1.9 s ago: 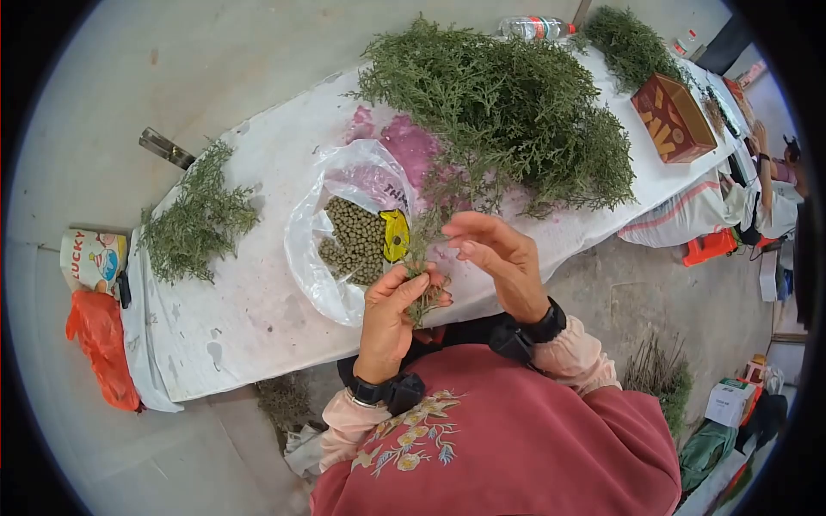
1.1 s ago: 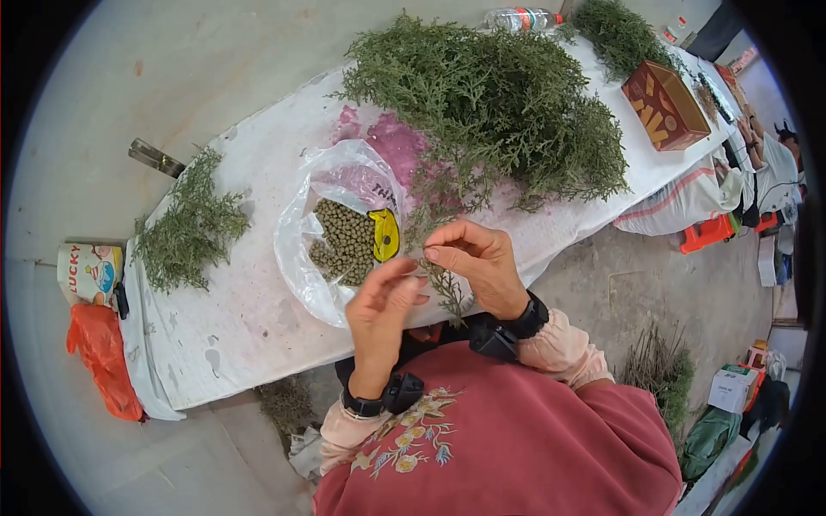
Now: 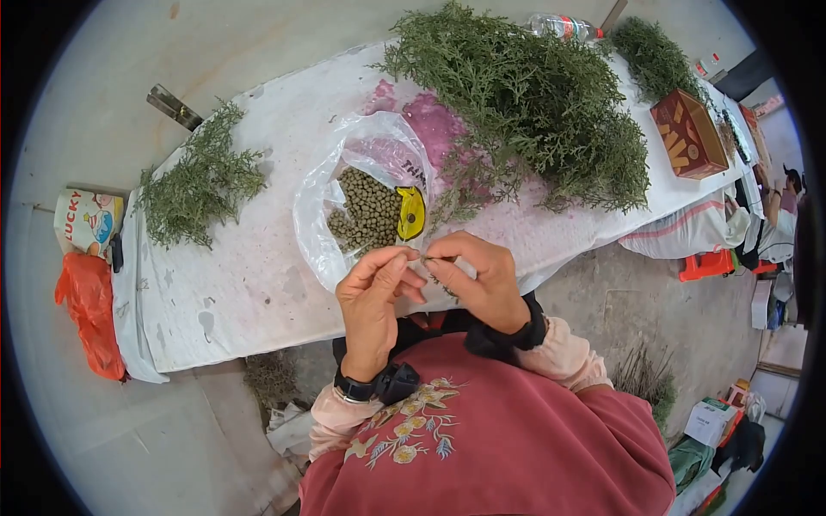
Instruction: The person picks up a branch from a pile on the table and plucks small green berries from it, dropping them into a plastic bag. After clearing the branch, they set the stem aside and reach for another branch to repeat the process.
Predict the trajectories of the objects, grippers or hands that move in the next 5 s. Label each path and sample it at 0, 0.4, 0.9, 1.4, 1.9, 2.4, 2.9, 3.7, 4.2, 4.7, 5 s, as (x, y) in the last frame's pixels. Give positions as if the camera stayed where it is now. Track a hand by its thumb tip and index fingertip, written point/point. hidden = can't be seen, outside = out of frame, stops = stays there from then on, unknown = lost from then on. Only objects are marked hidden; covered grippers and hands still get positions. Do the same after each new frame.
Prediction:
green cypress sprig: (447, 279) (448, 294) (446, 300) (446, 292) (430, 295) (428, 295) (430, 296) (426, 299) (426, 301) (420, 301) (419, 301)
left hand: (399, 262)/(405, 252) (405, 262)/(411, 252) (406, 269)/(409, 265) (349, 237)/(345, 226) (360, 252)/(368, 247) (383, 263)/(393, 248) (383, 262)/(394, 248) (380, 263)/(388, 246) (377, 268)/(387, 256) stops
right hand: (436, 268)/(435, 256) (438, 258)/(430, 258) (429, 272)/(424, 271) (431, 251)/(426, 253) (415, 253)/(411, 253) (417, 255)/(416, 252) (422, 254)/(418, 252) (415, 258)/(414, 254) (414, 260)/(413, 255) (412, 265)/(411, 258) (411, 267)/(411, 259)

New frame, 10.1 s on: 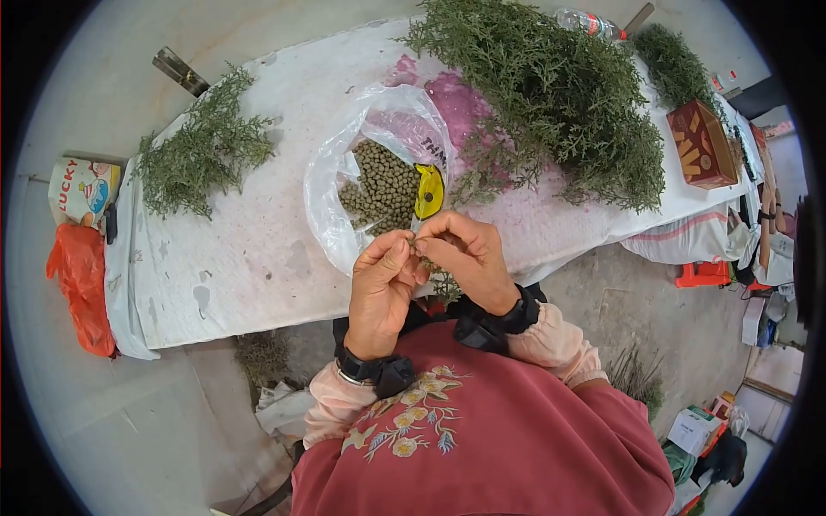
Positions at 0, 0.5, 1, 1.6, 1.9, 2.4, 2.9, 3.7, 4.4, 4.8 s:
green cypress sprig: (443, 281) (426, 274) (198, 167) hidden hidden hidden hidden hidden hidden hidden
green cypress sprig: hidden hidden hidden (498, 183) (498, 183) (497, 187) (507, 223) (462, 201) (524, 262) (509, 289)
left hand: (394, 242)/(405, 234) (389, 237)/(397, 218) (180, 166)/(193, 156) (375, 236)/(392, 208) (490, 253)/(494, 224) (493, 217)/(478, 195) (495, 235)/(500, 228) (443, 229)/(443, 230) (449, 241)/(455, 230) (442, 237)/(448, 220)
right hand: (425, 245)/(422, 243) (436, 219)/(431, 219) (502, 195)/(489, 182) (591, 184)/(591, 164) (544, 189)/(540, 176) (575, 213)/(572, 201) (513, 222)/(508, 206) (529, 196)/(530, 160) (514, 215)/(493, 207) (483, 237)/(473, 257)

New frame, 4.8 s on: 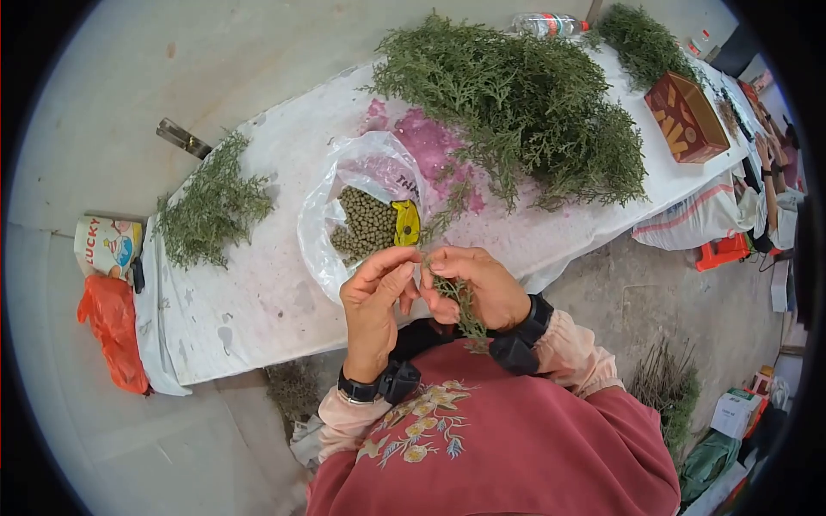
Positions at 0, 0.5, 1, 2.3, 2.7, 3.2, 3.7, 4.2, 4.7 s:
green cypress sprig: (461, 304) (439, 311) (419, 312) (447, 298) (416, 304) (410, 306) (405, 307) (397, 303) (398, 303)
left hand: (403, 266)/(408, 251) (393, 275)/(400, 266) (387, 290)/(386, 288) (353, 243)/(357, 240) (359, 269)/(371, 261) (355, 275)/(366, 259) (356, 277)/(363, 266) (355, 280)/(359, 269) (351, 278)/(356, 265)
right hand: (438, 261)/(432, 280) (424, 274)/(413, 290) (405, 300)/(397, 285) (423, 270)/(420, 266) (398, 273)/(394, 268) (389, 275)/(386, 269) stops

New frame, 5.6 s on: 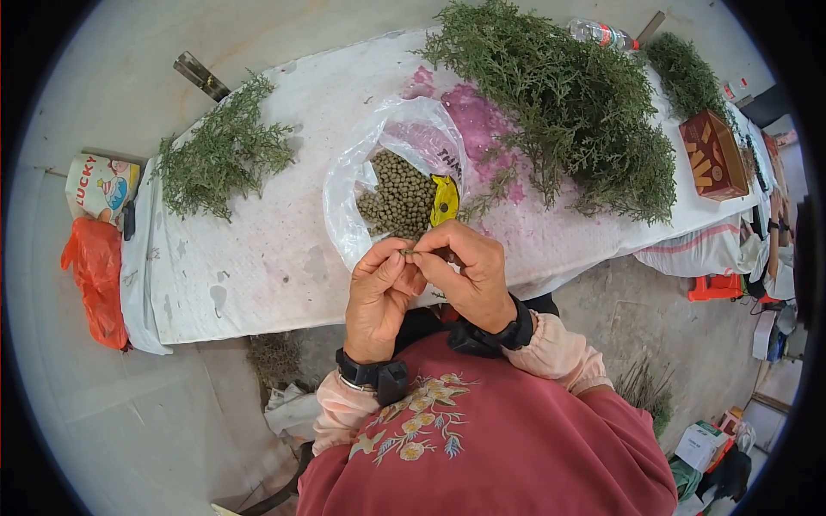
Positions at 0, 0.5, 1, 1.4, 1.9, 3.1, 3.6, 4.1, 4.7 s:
green cypress sprig: (439, 286) (435, 287) (436, 288) (436, 290) (434, 289) (447, 289) (444, 279) (243, 194) hidden
right hand: (423, 256)/(425, 250) (424, 260)/(425, 258) (426, 258)/(428, 260) (426, 261)/(427, 262) (426, 259)/(424, 258) (426, 257)/(425, 259) (437, 230)/(431, 235) (463, 182)/(449, 170) (493, 213)/(480, 195)

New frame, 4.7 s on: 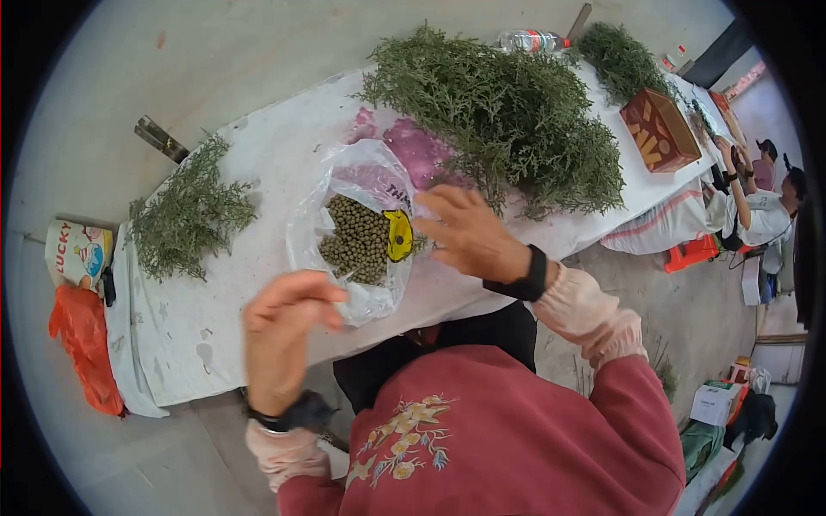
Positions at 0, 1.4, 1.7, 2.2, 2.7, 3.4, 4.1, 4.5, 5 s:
green cypress sprig: (423, 240) (435, 318) (435, 319) (433, 300) (415, 298) (433, 308) (406, 301) (399, 305) (399, 308)
left hand: (308, 303)/(322, 273) (405, 286)/(414, 288) (404, 289)/(415, 288) (406, 284)/(404, 266) (389, 284)/(393, 277) (351, 259)/(347, 248) (348, 268)/(355, 257) (348, 280)/(357, 266) (345, 280)/(358, 267)
right hand: (443, 237)/(427, 223) (427, 284)/(413, 275) (422, 283)/(417, 281) (420, 275)/(415, 275) (408, 286)/(400, 280) (419, 278)/(413, 275) (393, 266)/(392, 264) (386, 276)/(383, 270) (387, 277)/(385, 274)

